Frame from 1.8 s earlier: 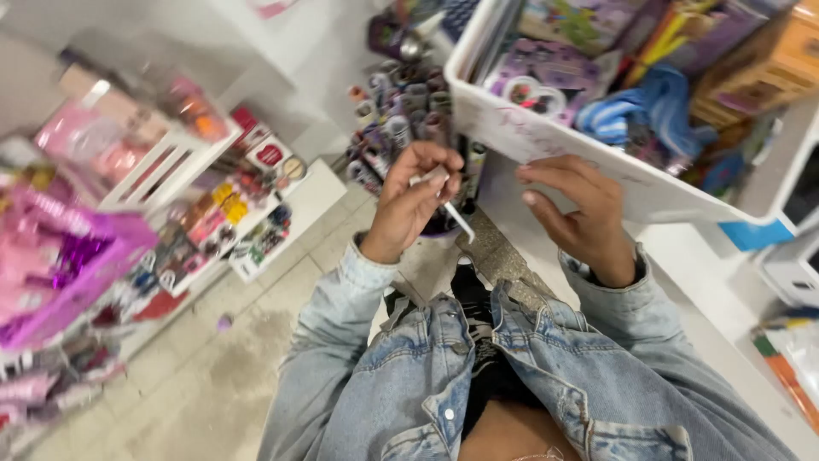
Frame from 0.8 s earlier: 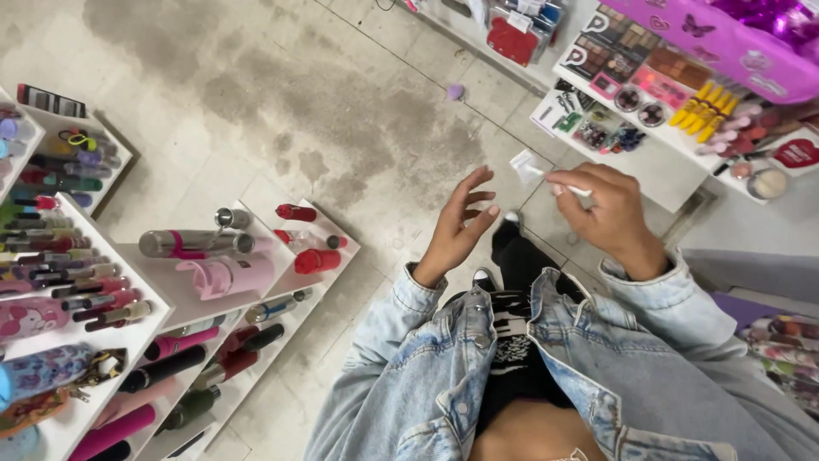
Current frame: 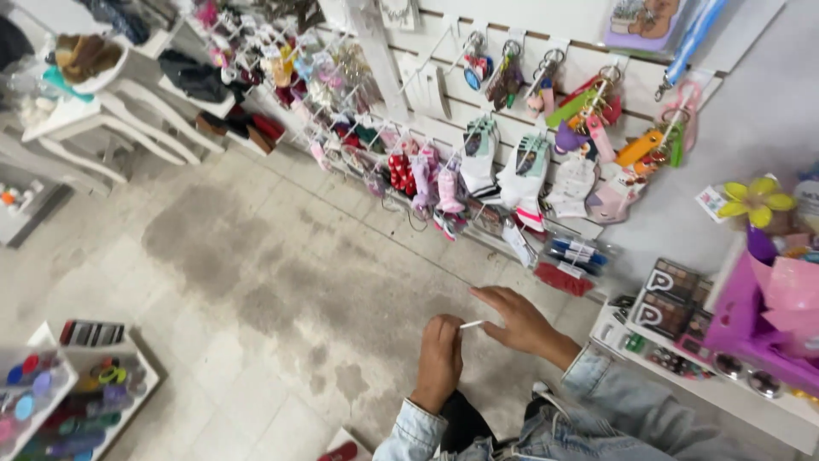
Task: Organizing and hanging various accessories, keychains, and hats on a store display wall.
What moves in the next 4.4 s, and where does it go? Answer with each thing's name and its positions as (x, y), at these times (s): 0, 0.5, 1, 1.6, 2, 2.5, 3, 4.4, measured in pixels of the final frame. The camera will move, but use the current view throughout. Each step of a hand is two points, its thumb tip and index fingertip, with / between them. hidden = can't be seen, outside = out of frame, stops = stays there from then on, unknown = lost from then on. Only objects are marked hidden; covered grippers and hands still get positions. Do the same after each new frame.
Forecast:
white plastic display hook: (470, 325) (455, 262) (465, 293) (460, 308) (458, 308) (455, 280) (443, 237) (392, 78)
purple pom-pom keychain: (496, 296) (496, 296) (492, 297) (488, 298) (485, 299) (488, 278) (460, 270) (452, 70)
left hand: (463, 334)/(465, 324) (447, 271)/(448, 270) (457, 293)/(462, 289) (450, 306)/(454, 305) (450, 307)/(451, 308) (462, 282)/(471, 296) (449, 267)/(434, 261) (405, 108)/(383, 98)
right hand: (485, 326)/(470, 288) (465, 312)/(478, 281) (474, 290)/(490, 272) (479, 295)/(483, 278) (484, 306)/(485, 298) (483, 276)/(485, 271) (469, 246)/(477, 227) (454, 37)/(453, 37)

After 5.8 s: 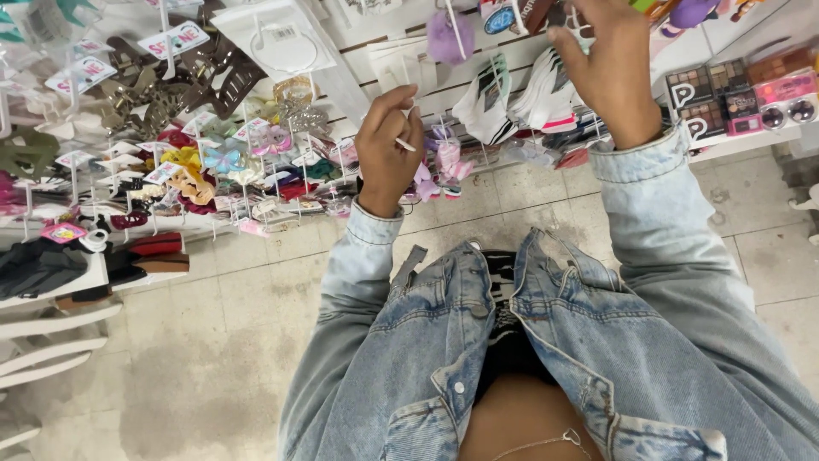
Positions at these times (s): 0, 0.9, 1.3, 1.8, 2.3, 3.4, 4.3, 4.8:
white plastic display hook: (404, 145) (404, 109) (388, 151) (442, 198) (473, 201) (781, 262) outside outside
left hand: (416, 114)/(402, 141) (389, 90)/(396, 84) (398, 144)/(394, 126) (450, 202)/(454, 193) (479, 207)/(482, 202) (795, 270)/(737, 266) outside outside
right hand: (554, 35)/(564, 6) (551, 74)/(541, 58) (509, 105)/(507, 96) (490, 79)/(477, 91) (601, 79)/(570, 87) (752, 247)/(724, 235) outside outside

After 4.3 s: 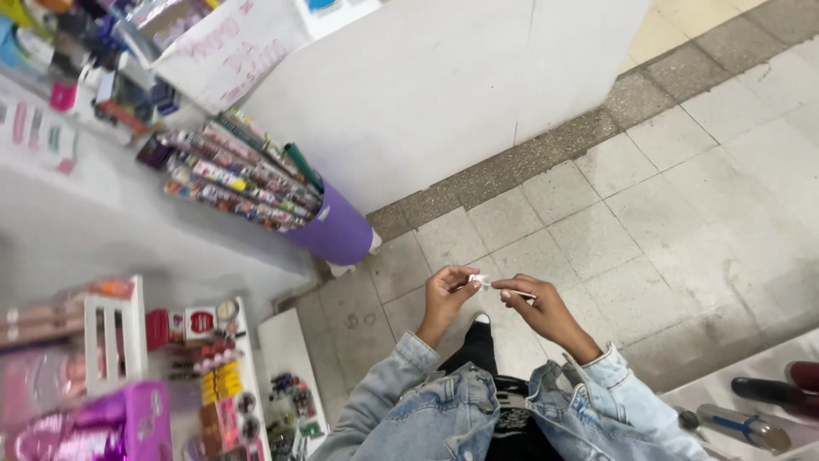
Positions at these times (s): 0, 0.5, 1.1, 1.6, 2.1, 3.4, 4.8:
white plastic display hook: (503, 288) (688, 130) outside outside outside outside outside
left hand: (482, 286)/(473, 272) (663, 116)/(663, 111) outside outside outside outside outside
right hand: (504, 294)/(493, 286) (701, 121)/(685, 118) outside outside outside outside outside

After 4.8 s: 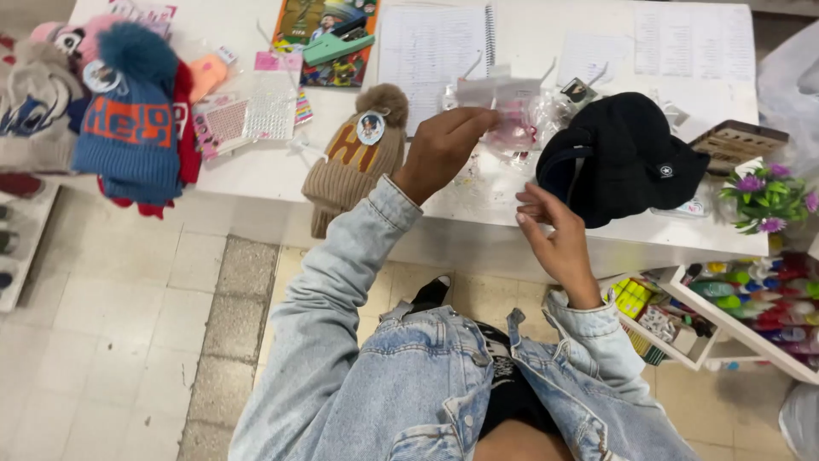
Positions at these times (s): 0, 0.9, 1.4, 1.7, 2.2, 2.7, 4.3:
white plastic display hook: (493, 99) (68, 396) outside outside outside outside outside
packaged badge holder with pink lanyard: (508, 122) (108, 368) outside outside outside outside outside
packaged Kuromi badge holder: (499, 105) (119, 355) outside outside outside outside outside
left hand: (487, 121)/(500, 114) (95, 412)/(104, 399) outside outside outside outside outside
right hand: (520, 218)/(526, 184) (143, 376)/(122, 373) outside outside outside outside outside

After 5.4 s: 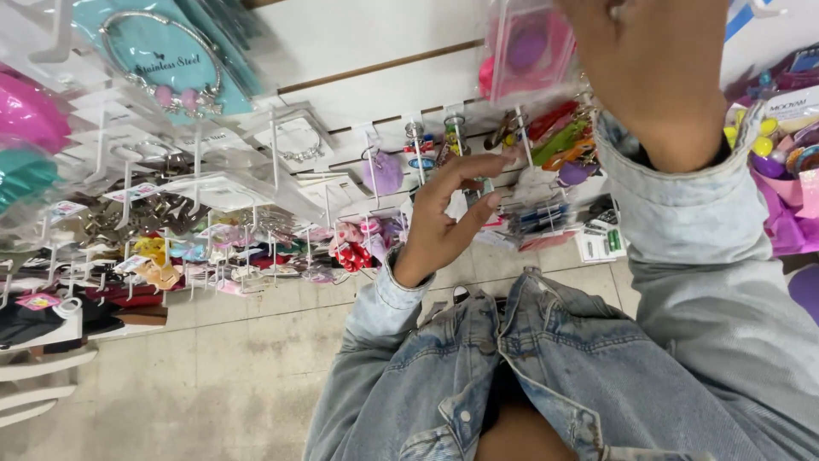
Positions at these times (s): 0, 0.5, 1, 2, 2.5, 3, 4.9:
white plastic display hook: (523, 131) hidden hidden (534, 6) stops
packaged badge holder with pink lanyard: (514, 61) (513, 69) (535, 88) (556, 145) (535, 128) (533, 108) (495, 167)
packaged Kuromi badge holder: (535, 45) (533, 34) (531, 23) (531, 23) (531, 23) (531, 23) (495, 47)
left hand: (502, 201)/(503, 164) (507, 89)/(484, 59) (515, 126)/(511, 108) (545, 169)/(491, 91) (530, 75)/(535, 64) (533, 72)/(533, 51) (501, 128)/(503, 120)

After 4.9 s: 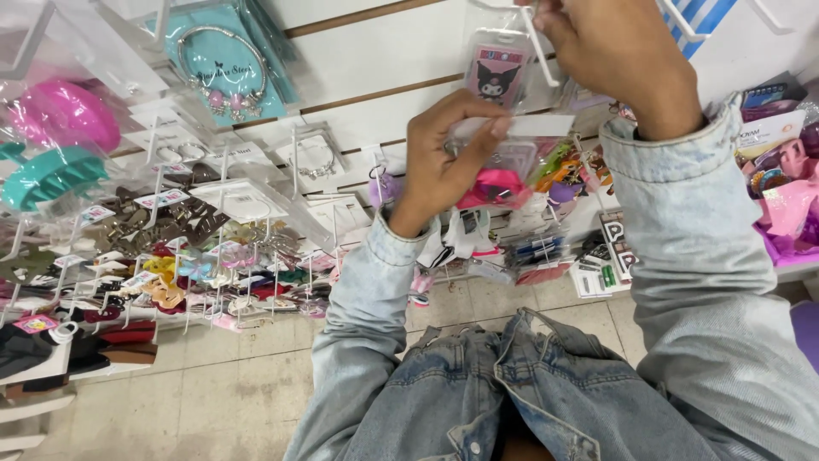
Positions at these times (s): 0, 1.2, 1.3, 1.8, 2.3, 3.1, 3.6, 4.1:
packaged badge holder with pink lanyard: (500, 166) (521, 164) (530, 155) (519, 57) (514, 52) (507, 46) hidden hidden
packaged Kuromi badge holder: (496, 67) (619, 152) (647, 163) (550, 163) (524, 121) (521, 62) hidden hidden
left hand: (505, 127)/(507, 121) (533, 112)/(529, 108) (546, 91)/(541, 86) (522, 26)/outside (529, 64)/(523, 58) (656, 284)/(667, 226) outside outside
right hand: (548, 20)/(549, 12) (662, 136)/(660, 121) (701, 136)/(702, 123) (571, 111)/(561, 92) (545, 60)/(533, 49) (643, 283)/(680, 236) outside outside

